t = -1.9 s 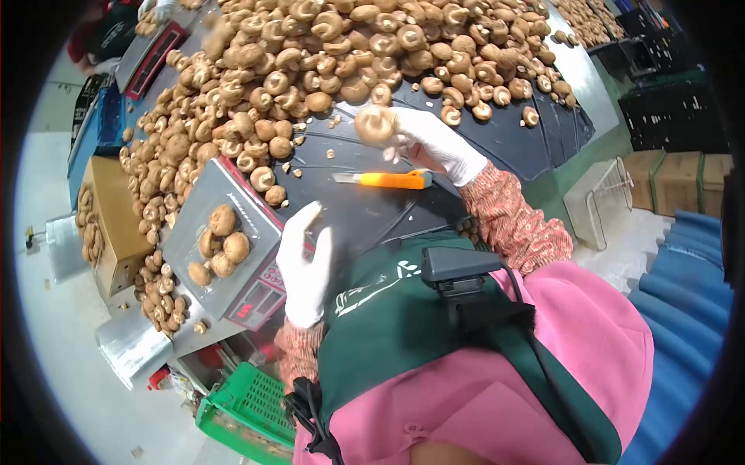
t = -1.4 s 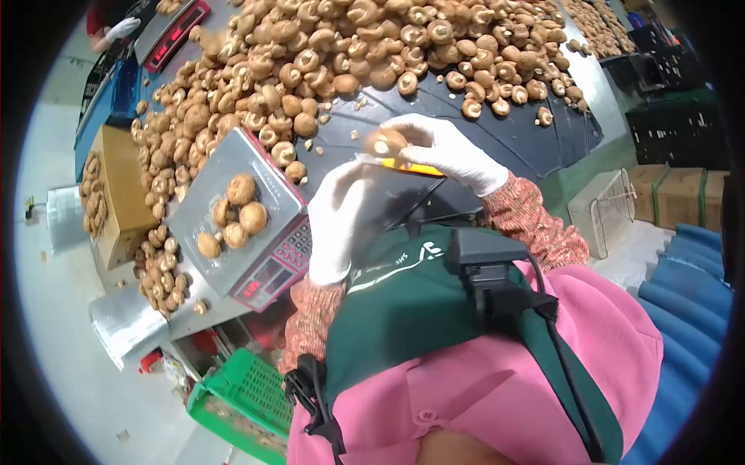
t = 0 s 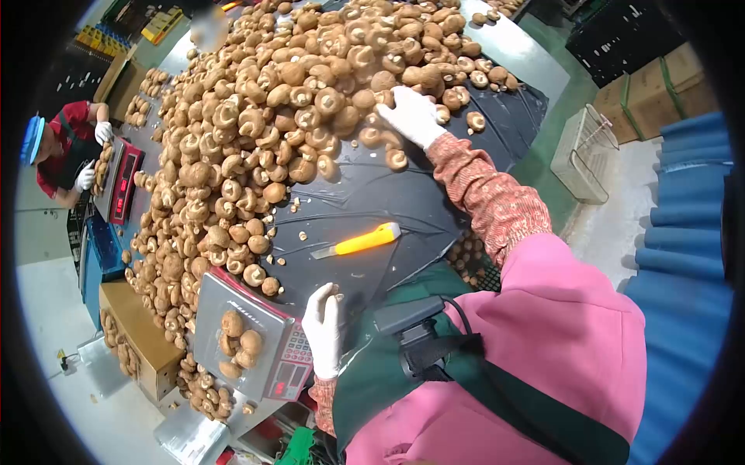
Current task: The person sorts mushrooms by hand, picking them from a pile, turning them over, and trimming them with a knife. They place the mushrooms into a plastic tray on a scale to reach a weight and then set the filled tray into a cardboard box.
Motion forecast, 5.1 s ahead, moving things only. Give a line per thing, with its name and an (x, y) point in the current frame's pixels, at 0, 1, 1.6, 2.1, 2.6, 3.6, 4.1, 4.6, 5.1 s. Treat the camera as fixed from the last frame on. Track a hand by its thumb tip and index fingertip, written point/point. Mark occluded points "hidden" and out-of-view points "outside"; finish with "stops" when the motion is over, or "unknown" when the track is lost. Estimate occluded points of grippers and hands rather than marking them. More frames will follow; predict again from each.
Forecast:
brown mushroom: (385, 100) (301, 275) (216, 370) (222, 357) stops
brown mushroom: hidden hidden hidden hidden (214, 239) (260, 357) (220, 398) (218, 369) (218, 369)
left hand: (332, 299)/(332, 287) (325, 289)/(276, 266) (225, 367)/(206, 376) (224, 363)/(208, 362) (231, 364)/(214, 364) (278, 360)/(242, 361) (227, 395)/(216, 399) (223, 384)/(212, 384) (240, 382)/(235, 388)
right hand: (380, 108)/(394, 94) (328, 239)/(309, 222) (321, 267)/(302, 267) (314, 268)/(302, 263) (227, 249)/(211, 230) (278, 358)/(270, 352) (270, 354)/(272, 348) (268, 347)/(267, 340) (261, 347)/(258, 342)

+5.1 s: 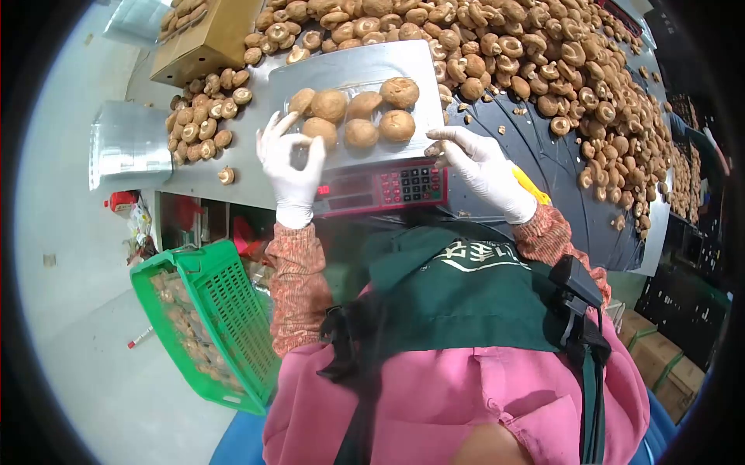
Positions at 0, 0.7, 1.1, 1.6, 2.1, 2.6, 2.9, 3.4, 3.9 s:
brown mushroom: hidden hidden (480, 65) (500, 65) (459, 139) (486, 190) (570, 255) hidden hidden
left hand: (320, 141)/(309, 140) (270, 143)/(266, 134) (326, 158)/(304, 146) (340, 146)/(328, 126) (438, 143)/(449, 117) (473, 196)/(470, 180) (479, 196)/(480, 185) (486, 197)/(487, 190) (480, 195)/(481, 188)
right hand: (444, 146)/(431, 138) (503, 136)/(494, 130) (488, 96)/(494, 86) (509, 78)/(507, 69) (500, 146)/(498, 129) (502, 192)/(496, 174) (573, 257)/(576, 244) (612, 184)/(616, 181) (604, 122)/(615, 106)

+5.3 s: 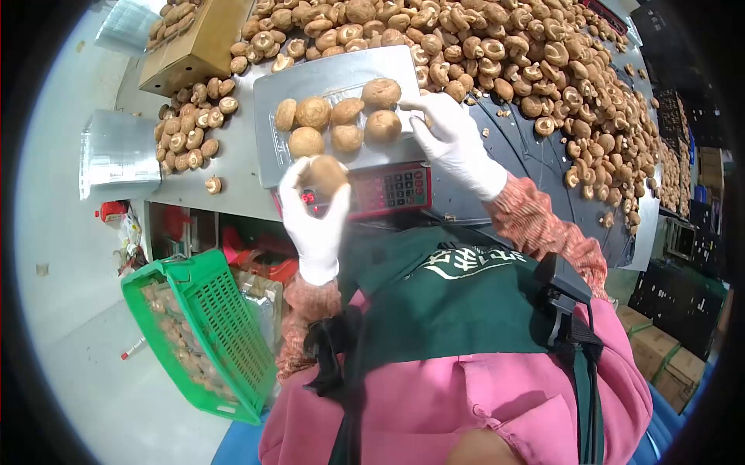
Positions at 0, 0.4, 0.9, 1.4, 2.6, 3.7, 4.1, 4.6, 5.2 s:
brown mushroom: (325, 174) (347, 93) (350, 117) hidden (344, 91) (358, 95) (350, 122) stops
left hand: (345, 188)/(306, 162) (354, 102)/(337, 77) (219, 134)/(214, 120) (343, 143)/(339, 118) (343, 104)/(330, 84) (357, 104)/(355, 82) (303, 92)/(296, 75) (230, 177)/(226, 167) (281, 161)/(278, 155)
right hand: (414, 119)/(405, 107) (369, 136)/(367, 109) (417, 91)/(409, 72) (359, 137)/(348, 109) (381, 148)/(363, 118) (392, 120)/(381, 97) (426, 97)/(416, 74) (476, 150)/(470, 134) (433, 131)/(425, 127)

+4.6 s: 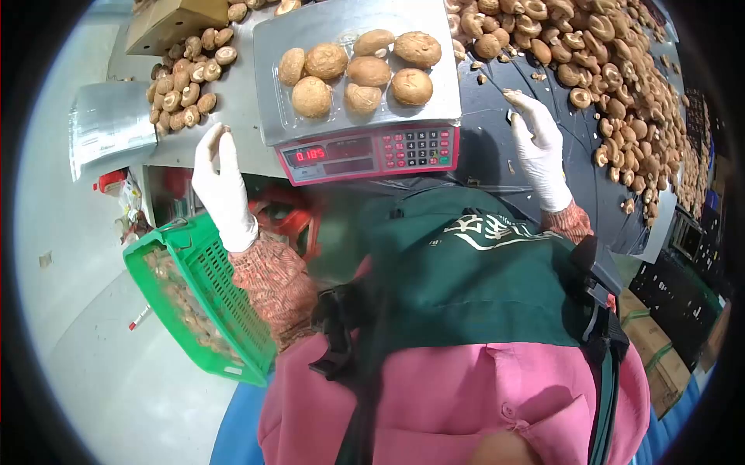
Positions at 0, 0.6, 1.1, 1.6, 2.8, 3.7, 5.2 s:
clear plastic tray: (356, 76) (357, 73) (273, 54) (154, 21) outside stops
brown mushroom: (326, 60) (326, 60) (241, 46) (133, 25) hidden hidden hidden
brown mushroom: (291, 66) (291, 66) (211, 56) (119, 35) hidden hidden hidden
brown mushroom: (368, 71) (368, 71) (278, 48) (150, 18) hidden hidden hidden
left hand: (225, 138)/(220, 126) (285, 116)/(282, 108) (217, 104)/(216, 98) (126, 64)/(127, 61) (83, 147)/(80, 153) (482, 157)/(485, 139) (633, 151)/(625, 131)
right hand: (515, 116)/(510, 97) (470, 89)/(457, 82) (352, 44)/(359, 39) (174, 1)/(175, 7) (595, 129)/(587, 110) (636, 163)/(637, 154) (654, 100)/(653, 88)

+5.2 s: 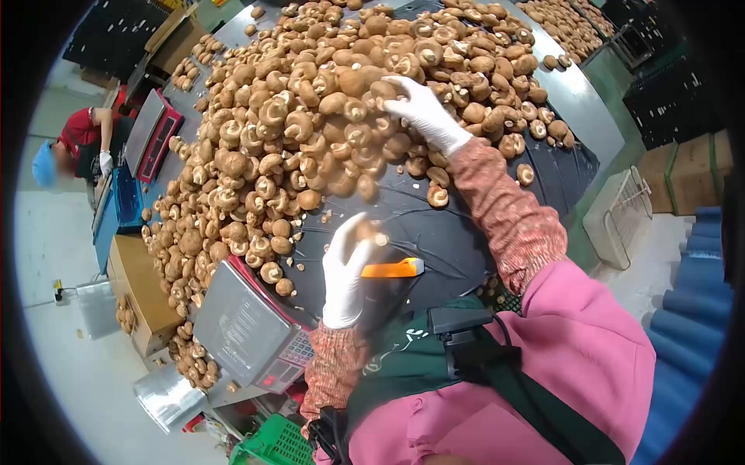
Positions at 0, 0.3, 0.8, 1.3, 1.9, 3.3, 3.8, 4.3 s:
brown mushroom: (370, 232) (380, 237) (385, 265) (402, 277) (399, 286) (253, 336) stops
brown mushroom: (383, 93) (392, 130) (390, 202) (410, 232) (408, 243) (251, 314) stops
brown mushroom: hidden hidden hidden hidden hidden (303, 203) (311, 223) (250, 289)
left hand: (370, 239)/(364, 215) (355, 235)/(378, 211) (350, 226)/(392, 228) (407, 258)/(412, 232) (385, 256)/(410, 231) (251, 320)/(227, 311) (290, 254)/(302, 236) (244, 303)/(235, 280)
right hand: (384, 106)/(383, 85) (420, 123)/(392, 125) (406, 194)/(381, 189) (420, 227)/(396, 220) (453, 237)/(422, 208) (322, 213)/(311, 202) (314, 218)/(307, 214) (331, 212)/(325, 208)

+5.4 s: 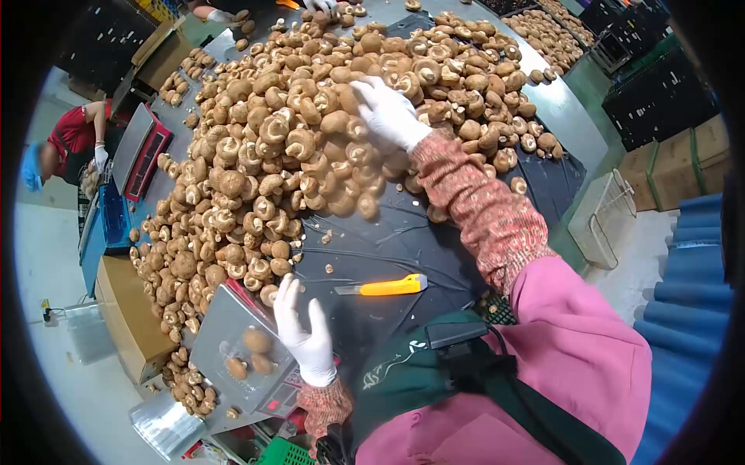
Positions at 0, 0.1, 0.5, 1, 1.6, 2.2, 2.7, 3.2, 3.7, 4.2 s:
brown mushroom: (237, 367) (237, 367) (237, 367) (237, 367) (237, 367) (240, 380) (241, 389) (256, 394) stops
brown mushroom: hidden (350, 93) (367, 115) (330, 224) (320, 266) (231, 381) (245, 370) stops
brown mushroom: hidden hidden hidden hidden (357, 96) (239, 339) (241, 352) stops
brown mushroom: hidden hidden hidden hidden hidden hidden hidden (345, 167) (294, 224) (291, 355)
left hand: (311, 304)/(295, 282) (318, 301)/(305, 278) (330, 266)/(320, 243) (325, 228)/(322, 206) (310, 283)/(308, 248) (240, 396)/(222, 387) (254, 389)/(236, 389) (260, 400)/(242, 402) (276, 373)/(255, 359) (313, 364)/(269, 348)
right hand: (361, 107)/(353, 87) (358, 109)/(346, 89) (388, 97)/(362, 111) (360, 157)/(365, 148) (375, 84)/(351, 86) (245, 359)/(228, 333) (249, 350)/(237, 341) (335, 179)/(336, 166) (297, 224)/(276, 211) (306, 347)/(279, 336)

